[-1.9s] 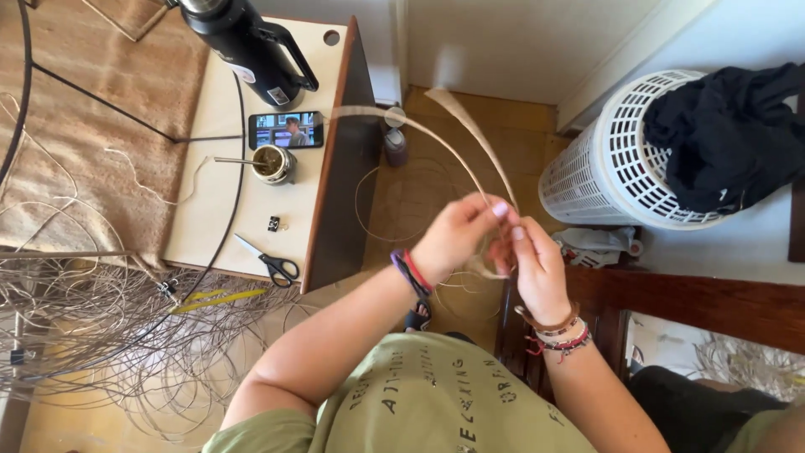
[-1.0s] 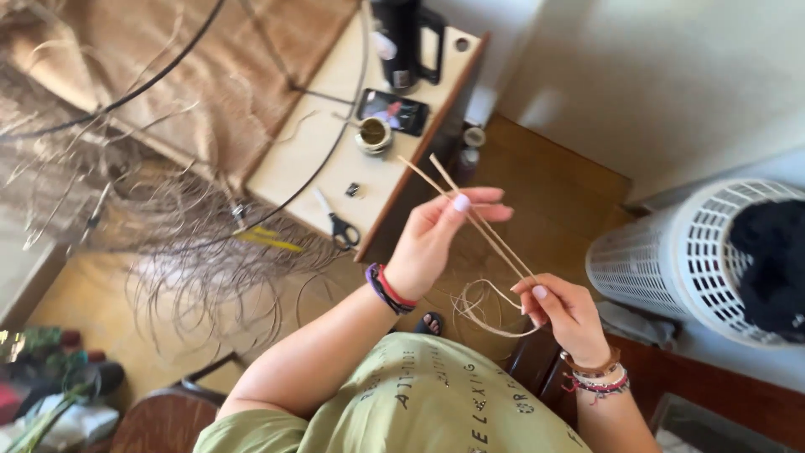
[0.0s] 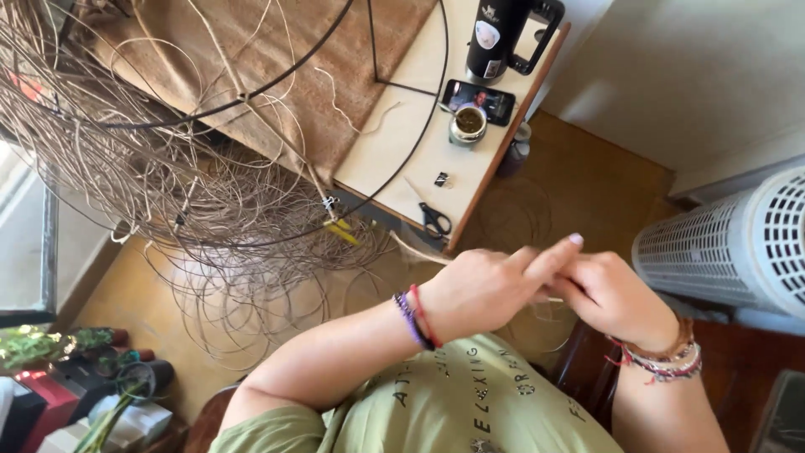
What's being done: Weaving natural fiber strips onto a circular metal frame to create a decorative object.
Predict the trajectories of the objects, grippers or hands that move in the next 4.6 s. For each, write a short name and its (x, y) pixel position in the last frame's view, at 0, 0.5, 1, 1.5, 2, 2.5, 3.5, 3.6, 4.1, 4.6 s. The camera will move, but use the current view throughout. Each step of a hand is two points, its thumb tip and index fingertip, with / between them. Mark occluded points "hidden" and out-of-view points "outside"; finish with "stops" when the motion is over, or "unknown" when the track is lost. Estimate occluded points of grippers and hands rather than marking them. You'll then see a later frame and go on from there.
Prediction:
long tan fiber strand: (543, 294) (450, 248) (387, 281) (417, 255) (430, 265) (424, 342) (368, 263) (344, 261) (327, 268) (309, 261)
left hand: (551, 295)/(573, 241) (264, 219)/(277, 221) (364, 303)/(357, 225) (265, 245)/(260, 258) (336, 282)/(369, 271) (409, 337)/(416, 260) (233, 256)/(230, 266) (222, 266)/(213, 285) (247, 276)/(255, 266) (298, 277)/(302, 258)
right hand: (550, 280)/(551, 292) (635, 271)/(621, 267) (437, 287)/(431, 282) (566, 281)/(562, 274) (498, 283)/(492, 276) (402, 297)/(409, 300) (506, 287)/(501, 290) (471, 289)/(465, 289) (394, 275)/(396, 276) (312, 257)/(324, 262)

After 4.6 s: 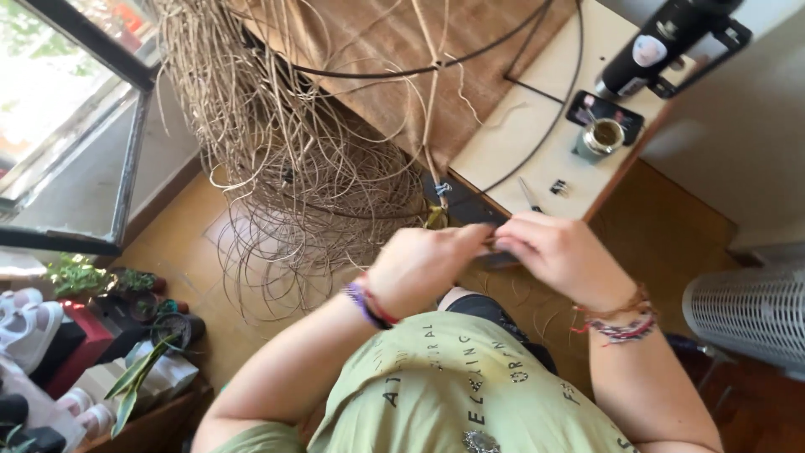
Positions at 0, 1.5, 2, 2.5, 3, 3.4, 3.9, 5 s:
long tan fiber strand: (491, 242) (368, 43) (397, 5) outside outside outside outside outside
left hand: (479, 255)/(484, 237) (264, 2)/(276, 13) outside outside outside outside outside outside
right hand: (496, 238)/(502, 245) (463, 81)/(450, 83) outside outside outside outside outside outside

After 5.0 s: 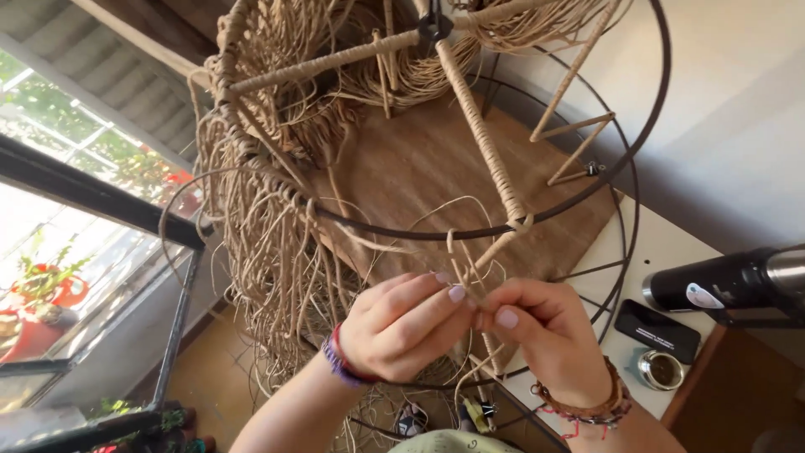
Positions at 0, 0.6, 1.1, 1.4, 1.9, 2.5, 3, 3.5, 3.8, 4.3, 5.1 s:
long tan fiber strand: (459, 264) (455, 264) (449, 268) (442, 277) (447, 272) (453, 249) (462, 255) (461, 265) (471, 258) stops
left hand: (467, 308)/(471, 306) (404, 319)/(410, 282) (447, 297)/(434, 312) (403, 357)/(404, 380) (429, 301)/(424, 324) (464, 275)/(450, 283) (475, 282)/(471, 311) (483, 318)/(460, 280) (465, 362)/(467, 364) (466, 412)/(456, 400) (460, 379)/(438, 381)
right hand: (498, 310)/(480, 318) (460, 299)/(457, 284) (470, 303)/(465, 301) (471, 291)/(463, 290) (461, 290)/(452, 283) (480, 276)/(470, 276) (489, 274)/(479, 283) (479, 283)/(473, 273) (490, 276)/(485, 275) (490, 280)/(484, 282) (491, 277)/(478, 291)

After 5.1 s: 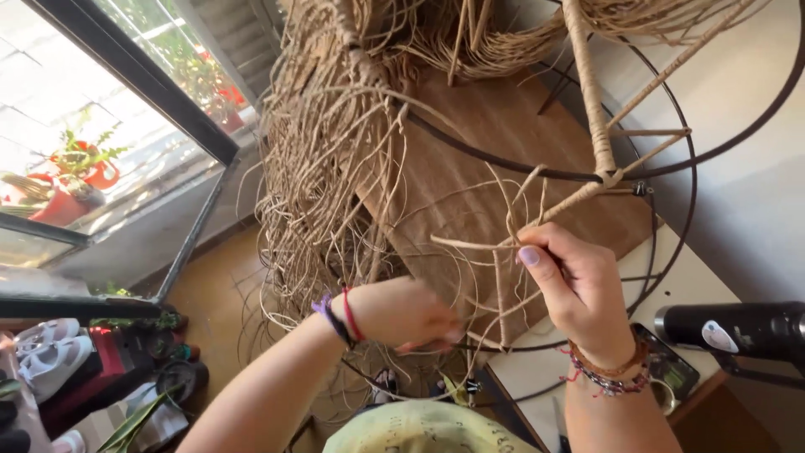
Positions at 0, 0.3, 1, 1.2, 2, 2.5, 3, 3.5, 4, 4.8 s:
long tan fiber strand: (511, 229) (513, 229) (507, 226) (509, 224) (509, 223) (507, 227) (512, 202) (480, 205) (473, 197) (473, 187)
left hand: (463, 341)/(438, 339) (468, 332)/(455, 338) (492, 273)/(478, 307) (481, 337)/(454, 335) (508, 299)/(502, 311) (488, 307)/(481, 323) (488, 258)/(499, 219) (433, 169)/(434, 149) (419, 72)/(441, 100) (438, 46)/(438, 57)
right hand: (529, 246)/(511, 258) (531, 243)/(514, 254) (524, 243)/(510, 263) (524, 237)/(513, 258) (519, 235)/(509, 251) (520, 244)/(511, 252) (512, 253)/(502, 266) (481, 273)/(486, 256) (495, 262)/(474, 257) (470, 263)/(460, 255)

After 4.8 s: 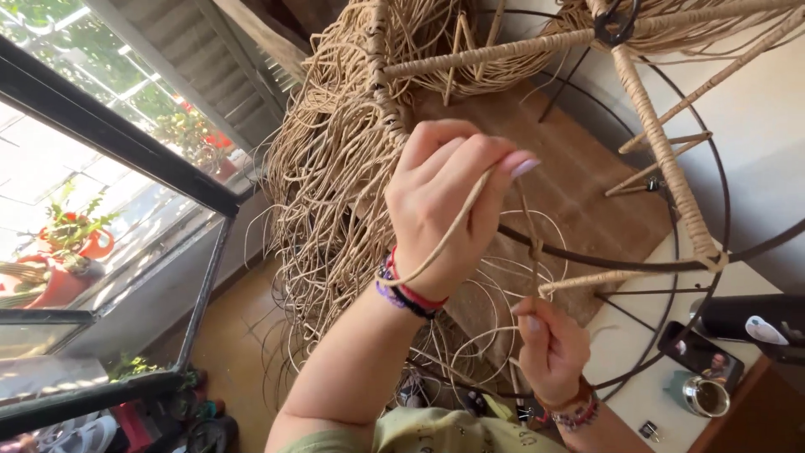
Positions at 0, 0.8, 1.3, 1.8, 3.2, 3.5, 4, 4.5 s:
long tan fiber strand: (535, 252) (531, 280) (542, 245) (518, 250) (472, 254) hidden hidden hidden
left hand: (526, 156)/(516, 157) (461, 399)/(484, 374) (532, 230)/(578, 228) (482, 286)/(505, 246) (397, 309)/(406, 315) (501, 428)/(542, 428) outside outside
right hand: (530, 318)/(516, 308) (520, 325)/(503, 343) (482, 338)/(497, 355) (510, 337)/(535, 243) (451, 354)/(464, 300) (522, 416)/(525, 374) outside outside

